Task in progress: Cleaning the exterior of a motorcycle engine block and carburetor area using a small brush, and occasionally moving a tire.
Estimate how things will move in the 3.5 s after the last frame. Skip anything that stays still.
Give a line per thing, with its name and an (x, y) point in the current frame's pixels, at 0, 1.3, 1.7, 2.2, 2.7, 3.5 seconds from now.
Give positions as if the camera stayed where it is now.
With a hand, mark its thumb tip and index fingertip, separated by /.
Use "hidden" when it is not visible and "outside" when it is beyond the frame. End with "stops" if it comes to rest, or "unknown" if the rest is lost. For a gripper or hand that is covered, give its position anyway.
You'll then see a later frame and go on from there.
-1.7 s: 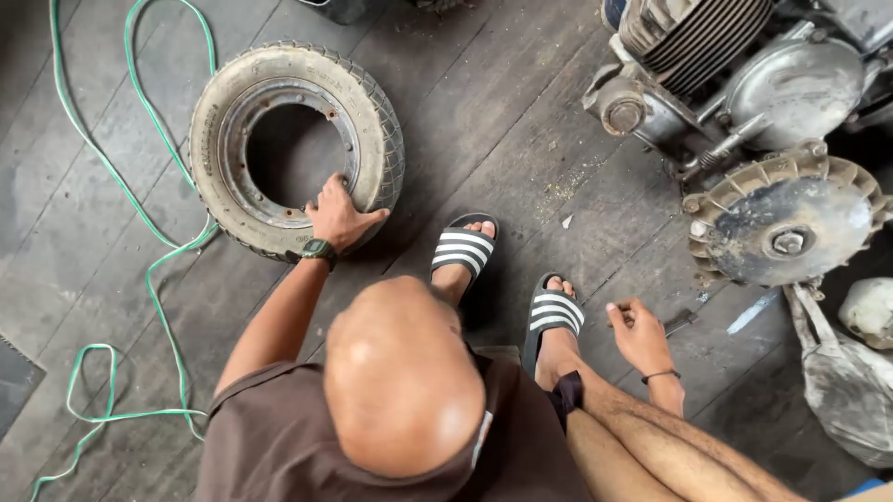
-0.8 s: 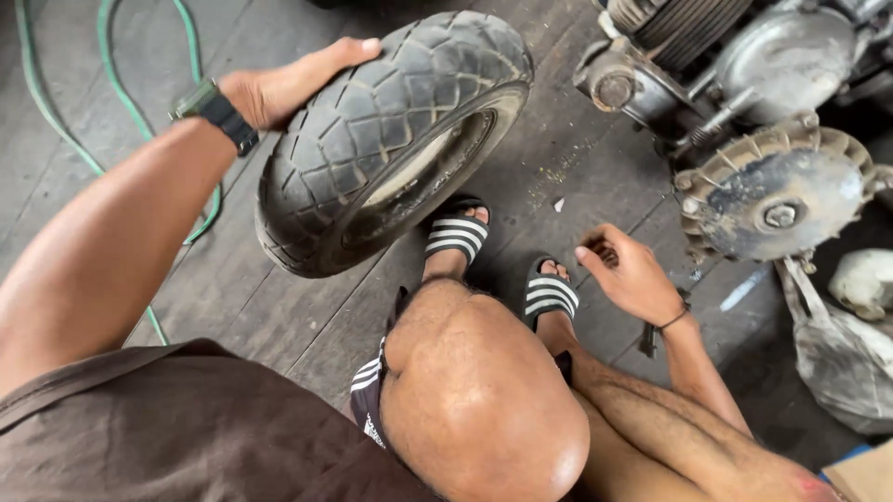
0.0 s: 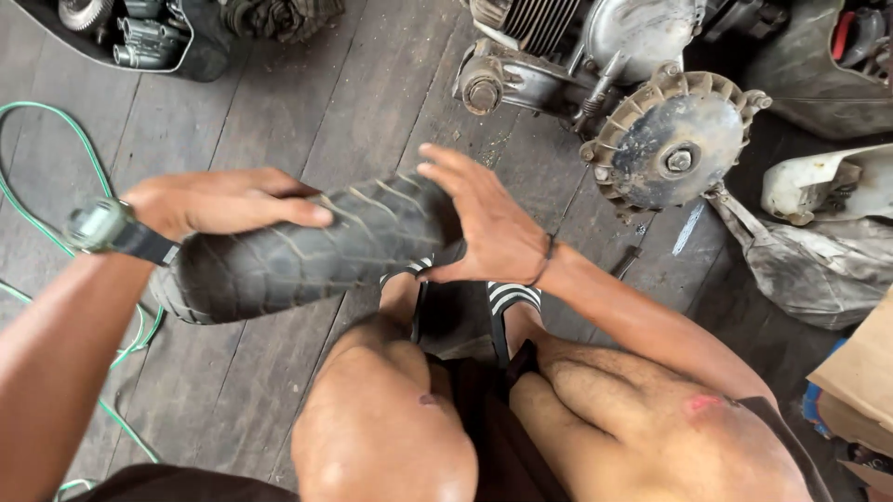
scooter tire on metal rim: (310, 248) (573, 250) (581, 229) (586, 211) (698, 185) (583, 232)
left hand: (334, 214)/(326, 227) (464, 195)/(485, 163) (476, 208)/(456, 146) (450, 183)/(441, 141) (549, 190)/(518, 119) (442, 246)/(421, 169)
right hand: (420, 283)/(422, 167) (636, 324)/(702, 255) (662, 313)/(719, 252) (679, 306)/(729, 251) (889, 248)/(864, 250) (723, 322)/(737, 283)

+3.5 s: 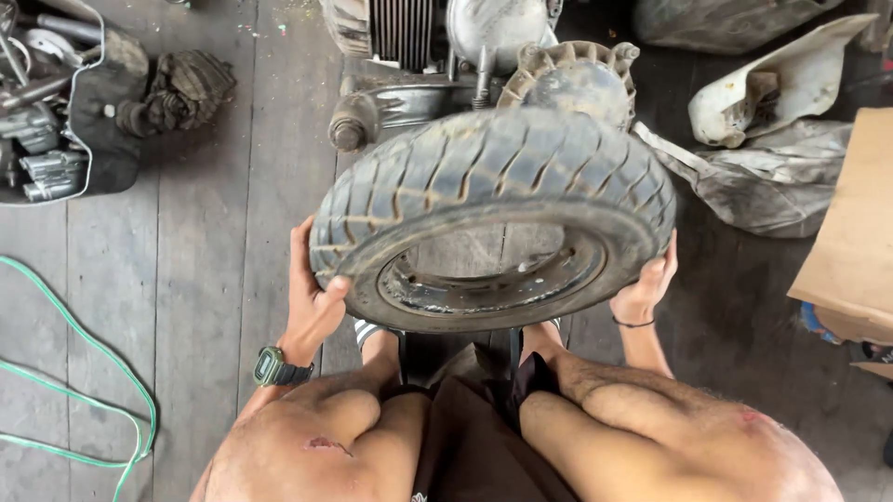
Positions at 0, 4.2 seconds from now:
scooter tire on metal rim: (493, 223) (126, 210)
motorcycle engine block with carburetor: (481, 56) (416, 112)
left hand: (350, 282)/(318, 212) outside
right hand: (660, 267)/(665, 224) (367, 110)/(376, 56)

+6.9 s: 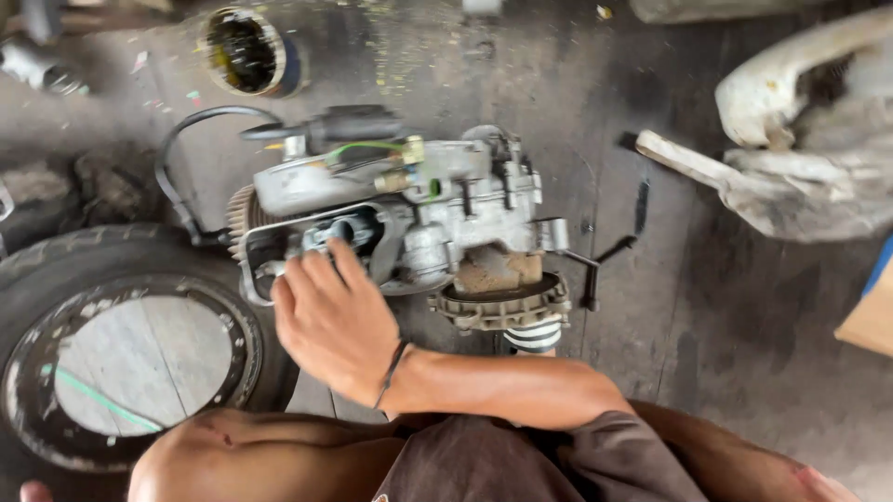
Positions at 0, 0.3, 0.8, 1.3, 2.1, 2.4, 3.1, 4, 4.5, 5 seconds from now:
scooter tire on metal rim: (133, 365) (113, 373) (96, 396) (96, 398) (85, 416) (81, 422) (125, 400) (105, 423) (52, 403) (127, 378)
motorcycle engine block with carburetor: (405, 223) (358, 255) (332, 284) (322, 275) (320, 288) (320, 288) (328, 294) (309, 310) (345, 314) (355, 317)
left hand: (61, 452)/(27, 478) (23, 490)/outside (17, 488)/outside (25, 486)/(4, 485) unknown
right hand: (284, 292)/(293, 294) (290, 320)/(291, 290) (178, 294)/(180, 214) (180, 298)/(221, 222) (224, 277)/(247, 253) (215, 288)/(219, 261) (220, 321)/(237, 264) (219, 293)/(245, 282) (238, 259)/(237, 251) (247, 249)/(228, 257)

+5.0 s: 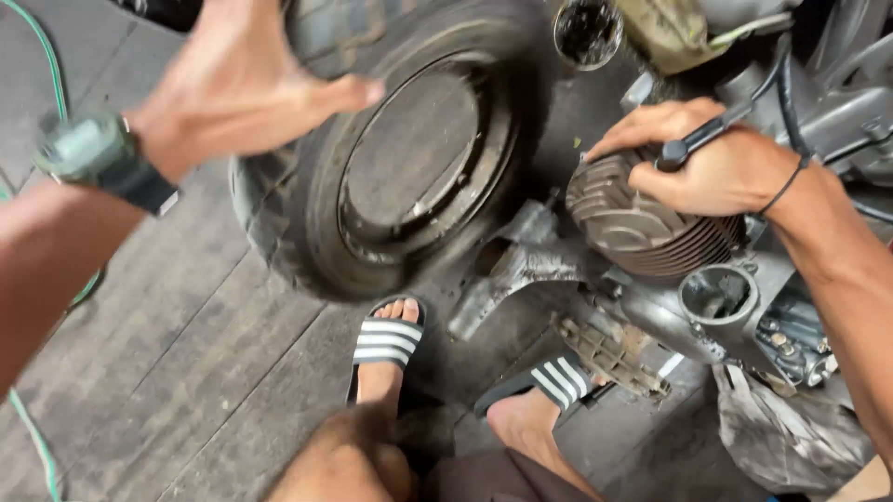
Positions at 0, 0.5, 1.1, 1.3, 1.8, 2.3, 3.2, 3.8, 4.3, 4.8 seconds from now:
scooter tire on metal rim: (355, 148) (343, 169) (441, 169) (431, 190) (427, 169) (432, 177) (444, 134) (448, 119) (448, 119) (446, 130)
motorcycle engine block with carburetor: (691, 279) (684, 275) (687, 240) (682, 237) (682, 241) (708, 265) (682, 221) (680, 202) (684, 211) (686, 219)
right hand: (638, 163)/(589, 150) (635, 163)/(583, 151) (649, 135)/(602, 125) (630, 129)/(584, 121) (622, 134)/(583, 130) (676, 144)/(629, 134) (613, 120)/(583, 114) (607, 90)/(574, 101) (602, 93)/(575, 96) (616, 101)/(584, 98)

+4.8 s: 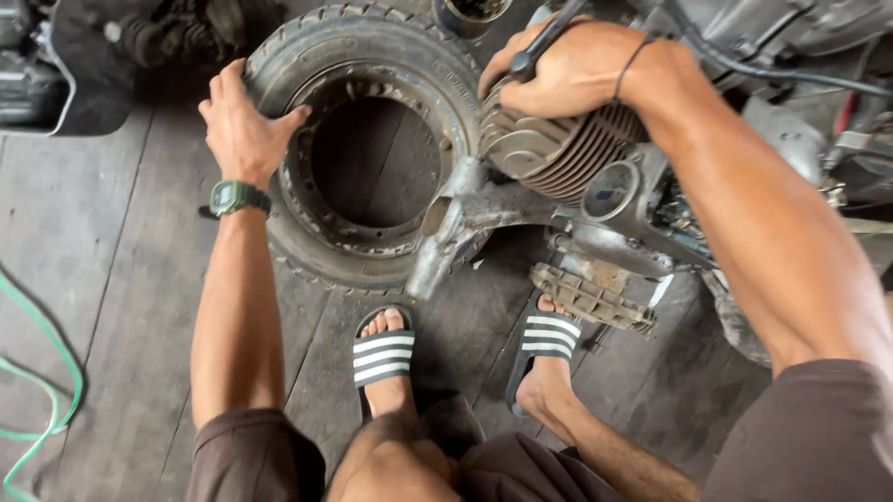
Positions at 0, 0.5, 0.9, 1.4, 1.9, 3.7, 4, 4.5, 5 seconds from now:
scooter tire on metal rim: (368, 151) (384, 136) (383, 140) (370, 141) (383, 134) stops
motorcycle engine block with carburetor: (614, 192) (605, 204) (613, 210) (581, 219) (623, 220) (661, 199) (665, 198) (643, 214) (709, 230)
left hand: (306, 112)/(239, 66) (333, 79)/(282, 14) (338, 77)/(292, 13) (346, 61)/outside (468, 270)/(431, 210) (496, 237)/(473, 181) (500, 239)/(477, 181) (486, 256)/(461, 201) (664, 253)/(683, 213)
right hand: (505, 97)/(480, 93) (490, 121)/(469, 119) (485, 123)/(464, 127) (457, 148)/(438, 153) (511, 130)/(479, 126) (755, 140)/(818, 113) (754, 143)/(789, 123) (719, 173)/(753, 148) (737, 203)/(773, 166)

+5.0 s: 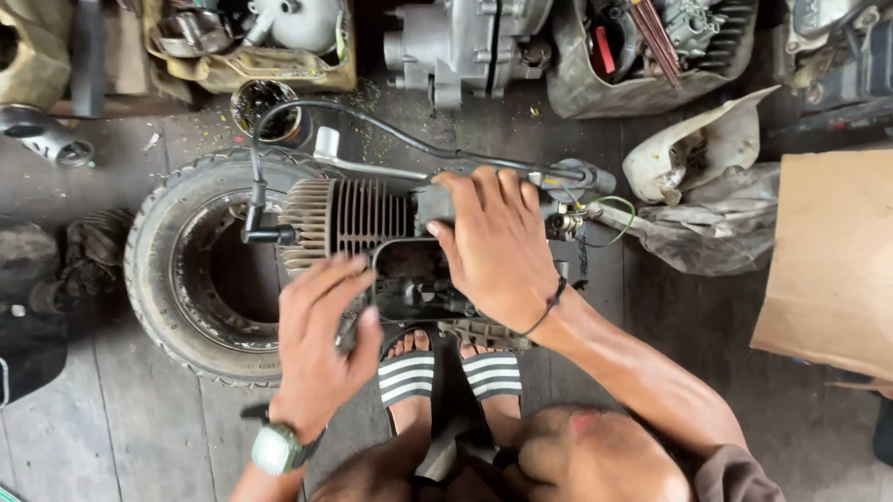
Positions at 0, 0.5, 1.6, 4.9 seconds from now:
motorcycle engine block with carburetor: (426, 251) (424, 239) (503, 239) (447, 228)
left hand: (370, 298)/(363, 263) (444, 235)/(449, 191) (469, 250)/(460, 209) (461, 281)/(431, 242)
right hand: (432, 220)/(443, 178) (481, 244)/(478, 234) (596, 311)/(566, 303) unknown

